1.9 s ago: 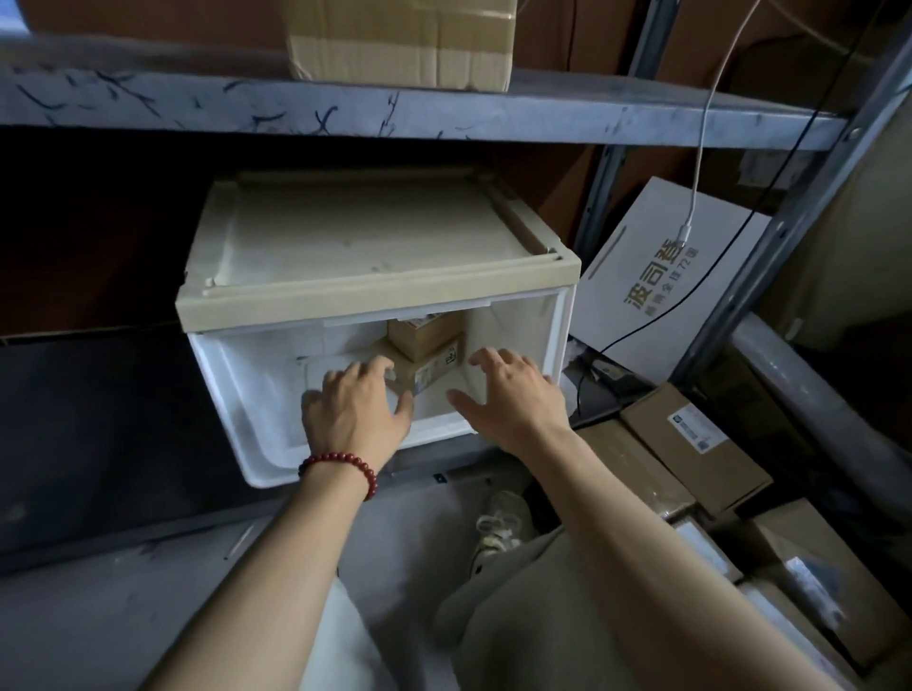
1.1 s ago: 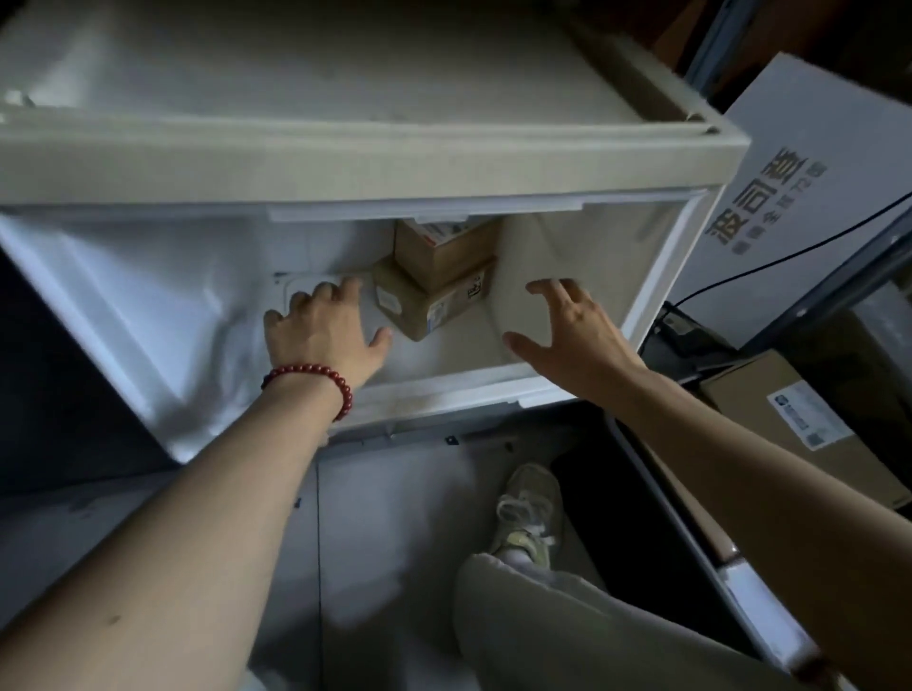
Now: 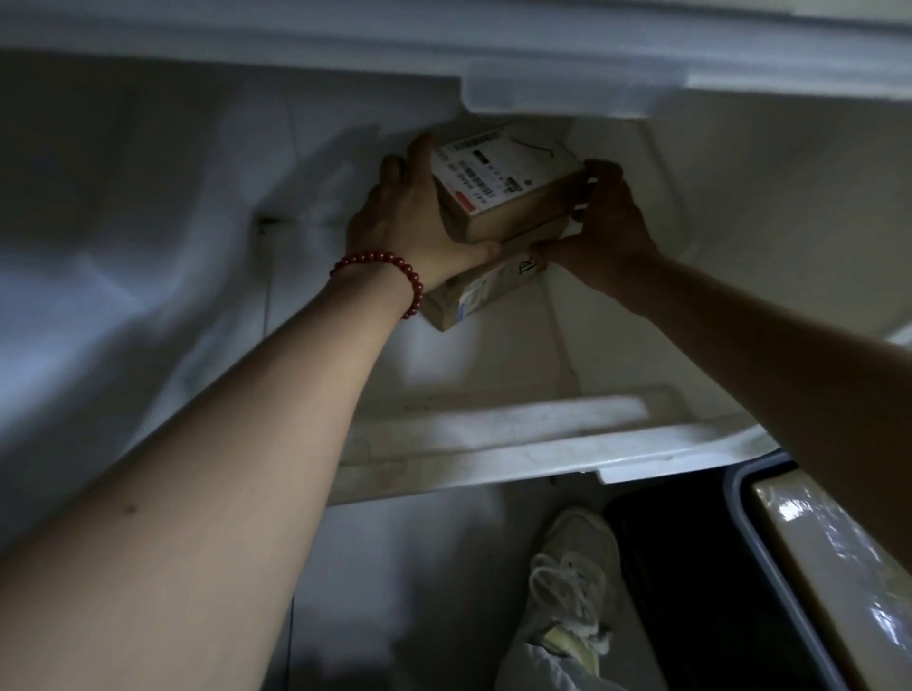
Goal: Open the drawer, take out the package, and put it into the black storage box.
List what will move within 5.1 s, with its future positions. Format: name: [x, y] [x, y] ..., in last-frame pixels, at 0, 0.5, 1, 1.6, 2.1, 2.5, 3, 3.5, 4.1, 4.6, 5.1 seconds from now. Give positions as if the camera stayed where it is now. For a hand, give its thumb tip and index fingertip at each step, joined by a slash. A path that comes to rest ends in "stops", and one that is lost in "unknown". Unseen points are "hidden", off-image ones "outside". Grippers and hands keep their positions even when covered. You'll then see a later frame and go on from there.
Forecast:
small cardboard parcel with red-marked label: [507, 185] [591, 312] hidden hidden hidden hidden hidden hidden hidden hidden hidden
left hand: [497, 250]/[434, 132] [493, 397]/[427, 202] unknown
right hand: [524, 242]/[585, 160] [604, 319]/[663, 291] unknown

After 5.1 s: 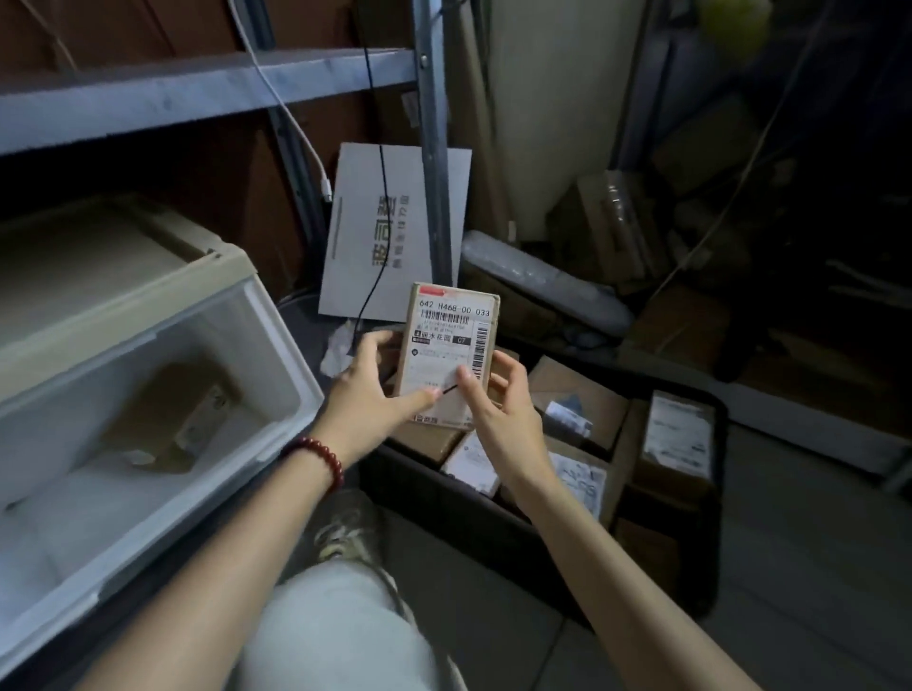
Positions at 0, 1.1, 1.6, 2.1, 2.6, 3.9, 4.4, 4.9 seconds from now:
small cardboard parcel with red-marked label: [449, 353] [718, 499] [686, 516] [685, 554] hidden hidden hidden hidden
cardboard parcel with blue-marked label: [171, 416] [171, 416] [171, 416] [171, 416] [171, 416] [171, 416] [191, 408] [187, 423]
left hand: [440, 391]/[402, 332] [709, 523]/[665, 440] [662, 522]/[643, 465] [502, 415]/[480, 393] [128, 475]/[104, 452] [159, 456]/[116, 448] [167, 447]/[129, 432] [177, 445]/[135, 434]
right hand: [458, 366]/[480, 348] [699, 550]/[755, 485] [678, 541]/[708, 497] [574, 449]/[591, 404] [258, 440]/[282, 390] [203, 433]/[212, 384] [200, 424]/[203, 372] [199, 424]/[202, 361]

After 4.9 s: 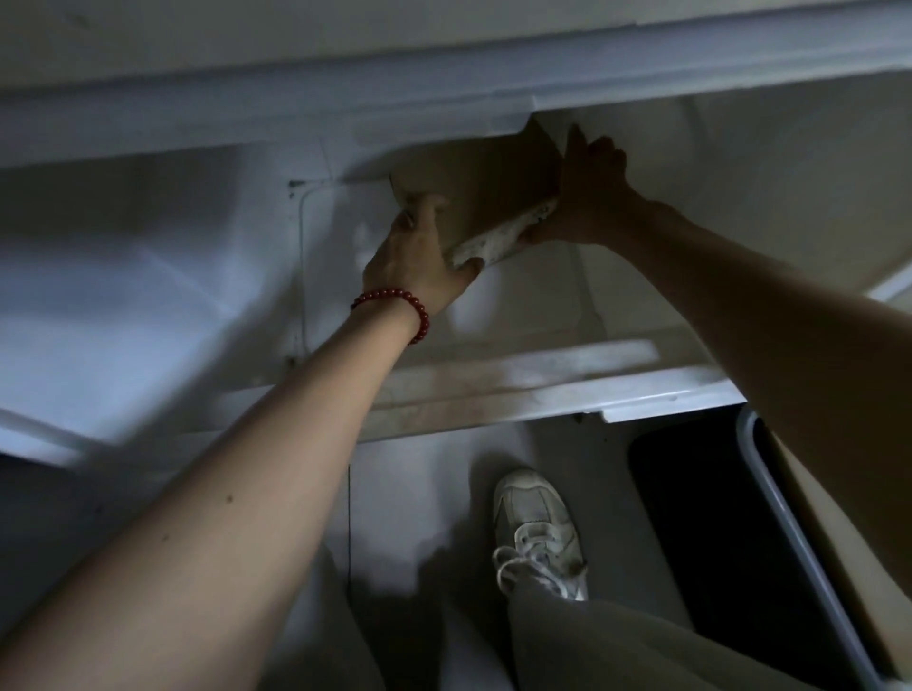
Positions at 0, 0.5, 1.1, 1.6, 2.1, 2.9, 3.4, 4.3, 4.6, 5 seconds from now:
cardboard parcel with blue-marked label: [477, 192] [479, 216] [510, 291] [565, 368] [518, 363] [451, 384] [482, 379] [504, 422] [481, 457] [498, 455]
left hand: [481, 256]/[441, 198] [450, 278]/[389, 191] [465, 535]/[225, 343] unknown
right hand: [516, 235]/[575, 128] [510, 283]/[577, 221] [653, 509]/[798, 334] unknown

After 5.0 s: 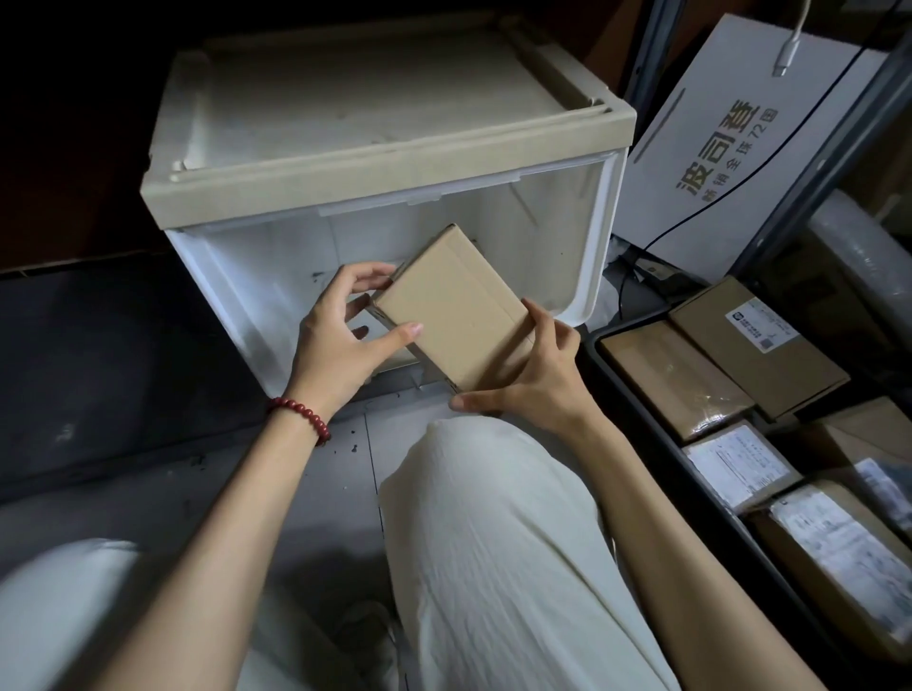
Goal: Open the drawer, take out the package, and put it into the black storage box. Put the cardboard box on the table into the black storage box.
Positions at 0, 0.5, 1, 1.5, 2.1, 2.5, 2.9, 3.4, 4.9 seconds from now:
cardboard parcel with blue-marked label: [453, 312] [612, 331] [801, 355] [785, 399] [754, 360] [721, 341] [729, 341] stops
left hand: [421, 328]/[392, 271] [577, 303]/[582, 251] [781, 293]/[782, 255] [758, 361]/[744, 314] [715, 329]/[711, 303] [708, 329]/[690, 289] [690, 317]/[665, 283] outside unknown
right hand: [457, 401]/[523, 300] [632, 372]/[695, 346] [850, 377]/[877, 394] [847, 428]/[883, 427] [793, 387]/[838, 375] [753, 385]/[793, 354] [739, 331]/[763, 304] outside outside

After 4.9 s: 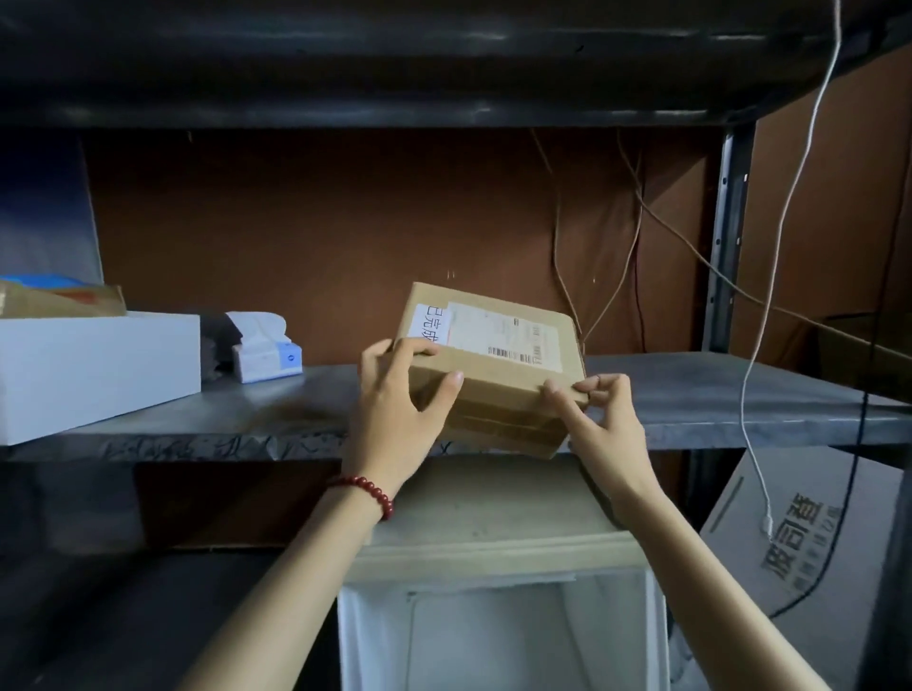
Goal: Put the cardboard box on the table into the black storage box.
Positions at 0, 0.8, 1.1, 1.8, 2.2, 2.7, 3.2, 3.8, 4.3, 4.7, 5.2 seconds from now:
larger taped cardboard box with white label: [492, 368] [474, 581] [485, 591] [459, 630] [456, 639] [437, 677] outside outside [701, 685] outside outside
left hand: [458, 375]/[442, 351] [445, 685]/[383, 593] [418, 661]/[389, 599] [411, 688]/[356, 610] outside/[353, 616] outside/[359, 640] outside/[307, 634] outside/[362, 671] outside/[604, 627] outside outside
right hand: [551, 383]/[578, 383] [531, 652]/[560, 603] [535, 638]/[565, 594] [515, 642]/[547, 621] [523, 647]/[536, 622] [514, 650]/[520, 614] outside/[502, 631] outside/[533, 629] outside/[796, 658] outside outside

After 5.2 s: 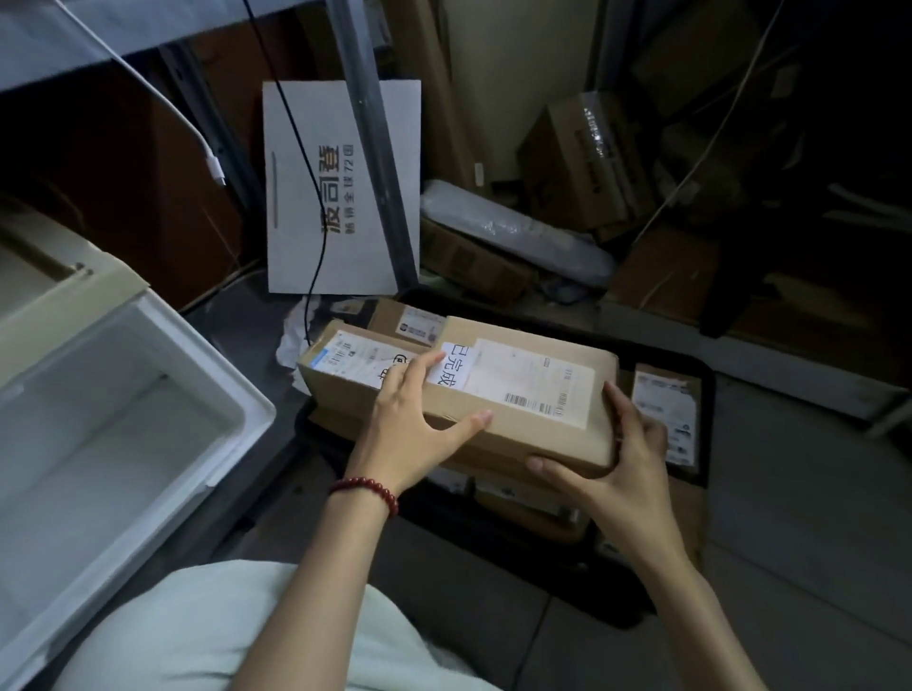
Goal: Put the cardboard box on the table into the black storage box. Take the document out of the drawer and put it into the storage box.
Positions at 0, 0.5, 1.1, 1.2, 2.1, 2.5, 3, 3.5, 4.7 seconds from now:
larger taped cardboard box with white label: [522, 396] [547, 440] [550, 452] [548, 452] [428, 545] [428, 545] hidden hidden hidden
translucent plastic drawer door: [28, 373] [28, 373] [28, 373] [28, 373] [28, 373] [28, 373] [28, 373] outside outside
left hand: [485, 411]/[444, 347] [505, 448]/[473, 388] [498, 446]/[470, 388] [499, 446]/[470, 390] [205, 460]/[162, 427] outside outside outside outside
right hand: [535, 468]/[607, 378] [579, 456]/[628, 415] [578, 460]/[623, 421] [580, 460]/[625, 419] [270, 428]/[292, 371] outside outside outside outside

